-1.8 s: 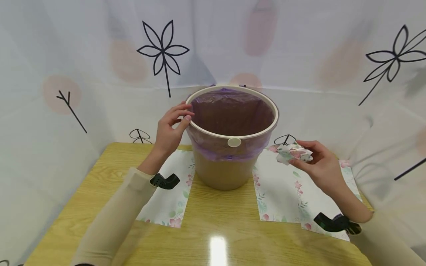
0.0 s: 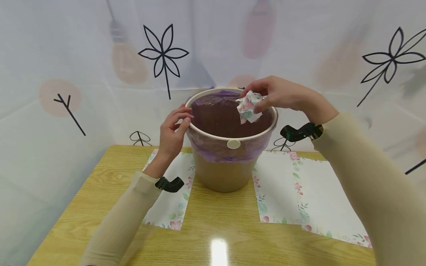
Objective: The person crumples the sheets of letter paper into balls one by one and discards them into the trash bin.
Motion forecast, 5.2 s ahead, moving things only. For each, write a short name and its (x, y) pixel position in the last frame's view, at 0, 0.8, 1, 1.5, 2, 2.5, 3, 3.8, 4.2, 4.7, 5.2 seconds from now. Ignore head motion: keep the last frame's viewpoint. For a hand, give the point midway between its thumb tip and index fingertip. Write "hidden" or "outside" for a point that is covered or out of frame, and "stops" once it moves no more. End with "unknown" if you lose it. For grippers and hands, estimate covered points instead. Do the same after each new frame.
floral letter paper: (250, 107) (243, 135) hidden hidden hidden hidden hidden hidden hidden hidden hidden
floral letter paper: (170, 194) (170, 194) (170, 194) (170, 194) (170, 194) (170, 194) (170, 194) (170, 194) (168, 179) (168, 176) (171, 176)
left hand: (196, 118) (196, 117) (195, 117) (193, 116) (184, 120) (174, 142) (164, 159) (152, 175) (155, 178) (164, 178) (170, 181)
right hand: (254, 104) (250, 99) (254, 100) (268, 110) (284, 129) (275, 164) (241, 190) (200, 194) (191, 193) (187, 189) (184, 183)

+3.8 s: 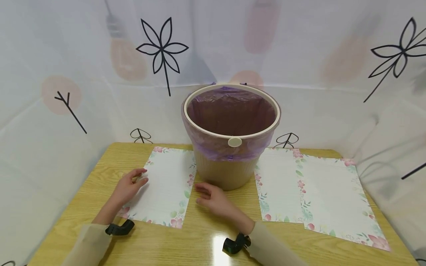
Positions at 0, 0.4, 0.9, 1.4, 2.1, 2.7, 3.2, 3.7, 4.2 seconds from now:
floral letter paper: (166, 185) (167, 185) (168, 181) (170, 181) (168, 178) (173, 171) (173, 170) (167, 167) (167, 171)
left hand: (152, 174) (155, 177) (164, 178) (171, 180) (178, 182) (180, 186) (175, 184) (171, 175) (173, 167)
right hand: (201, 193) (192, 193) (188, 189) (185, 183) (179, 168) (186, 165) (187, 170) (182, 176) (185, 174)

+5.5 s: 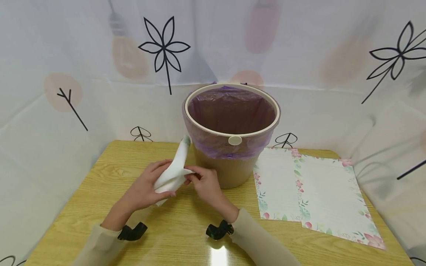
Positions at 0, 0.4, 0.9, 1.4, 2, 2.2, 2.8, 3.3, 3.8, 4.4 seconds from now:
floral letter paper: (174, 174) (173, 174) (174, 173) (172, 183) (176, 178) (177, 176) (180, 182) (179, 189) (181, 189) (182, 182)
left hand: (179, 178) (175, 174) (173, 174) (172, 176) (175, 174) (176, 173) (180, 180) (183, 185) (187, 187) (191, 179)
right hand: (190, 173) (190, 172) (189, 176) (186, 183) (184, 183) (184, 180) (188, 179) (188, 184) (192, 179) (193, 172)

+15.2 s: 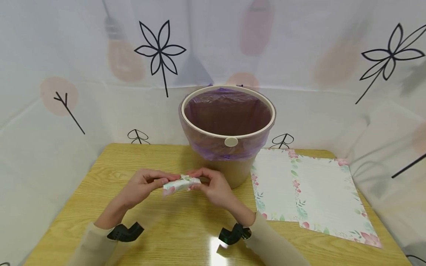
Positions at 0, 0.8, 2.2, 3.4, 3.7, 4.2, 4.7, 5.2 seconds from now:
floral letter paper: (181, 184) (182, 192) (185, 184) (184, 188) (184, 185) (187, 180) (188, 181) (190, 177)
left hand: (177, 180) (185, 196) (177, 180) (186, 190) (189, 183) (187, 178) (191, 178) (197, 181)

